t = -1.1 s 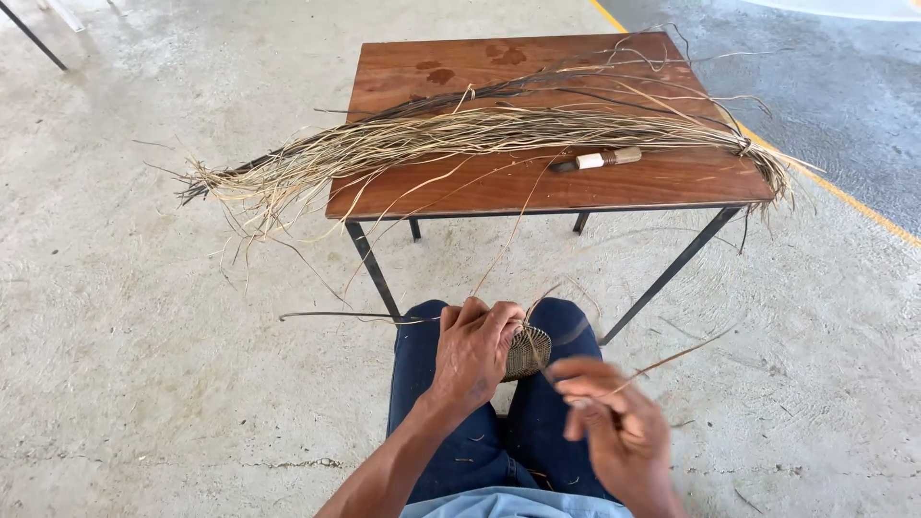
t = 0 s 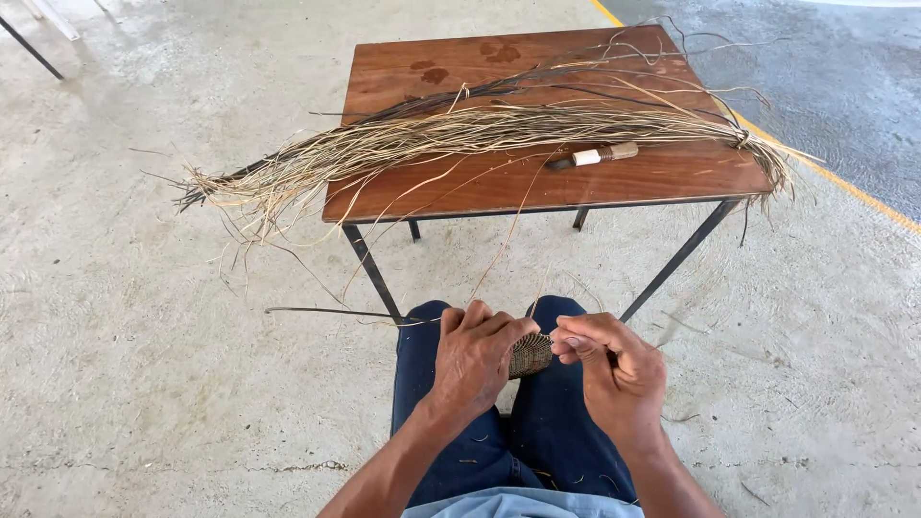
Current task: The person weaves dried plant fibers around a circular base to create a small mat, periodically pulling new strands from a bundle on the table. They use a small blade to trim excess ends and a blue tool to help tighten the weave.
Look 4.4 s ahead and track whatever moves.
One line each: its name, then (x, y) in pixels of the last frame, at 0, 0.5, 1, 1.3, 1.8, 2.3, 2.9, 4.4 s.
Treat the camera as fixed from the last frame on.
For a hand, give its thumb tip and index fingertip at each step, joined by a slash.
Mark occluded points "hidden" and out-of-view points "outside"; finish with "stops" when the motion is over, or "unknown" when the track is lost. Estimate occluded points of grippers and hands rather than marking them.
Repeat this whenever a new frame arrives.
small round woven mat: (521, 354) (524, 346) (518, 344) (520, 343) (523, 330) (526, 346) stops
blue-handled tool: hidden (591, 340) (674, 377) (742, 407) (903, 478) (708, 421) (590, 386) (588, 387)
thin tan weaving strand: (573, 338) (559, 300) (550, 278) (550, 288) (693, 400) (546, 308) (564, 302) (564, 303)
left hand: (513, 338)/(535, 322) (519, 328)/(537, 319) (533, 314)/(542, 300) (526, 316)/(530, 311) (528, 289)/(524, 289) (528, 333)/(529, 324) (526, 345)/(529, 332) (523, 349)/(526, 336)
right hand: (575, 330)/(566, 319) (585, 292)/(577, 279) (548, 329)/(555, 315) (551, 325)/(549, 314) (688, 421)/(676, 392) (559, 316)/(551, 304) (554, 313)/(545, 323) (547, 319)/(540, 327)

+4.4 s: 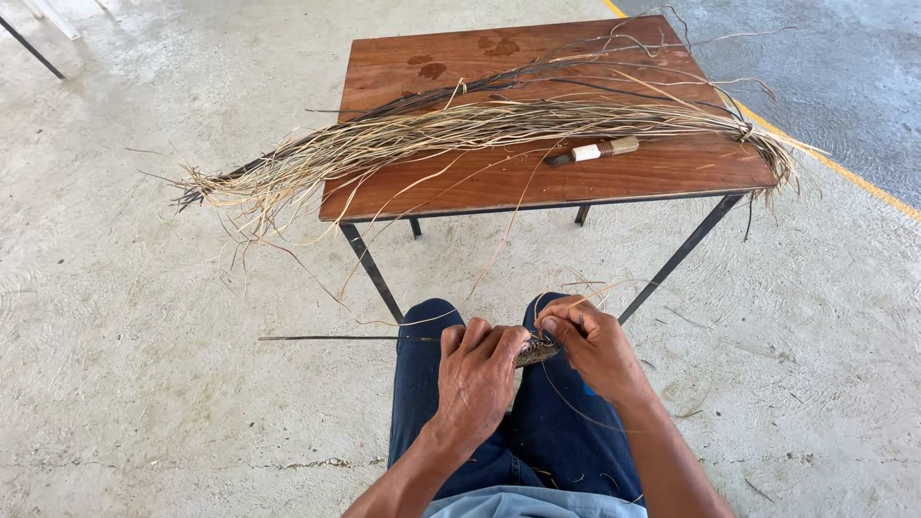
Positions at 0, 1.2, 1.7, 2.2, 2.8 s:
right hand: (547, 319)/(540, 326) (544, 324)/(535, 333) (537, 327)/(529, 337) (538, 330)/(531, 341) (534, 334)/(530, 344)

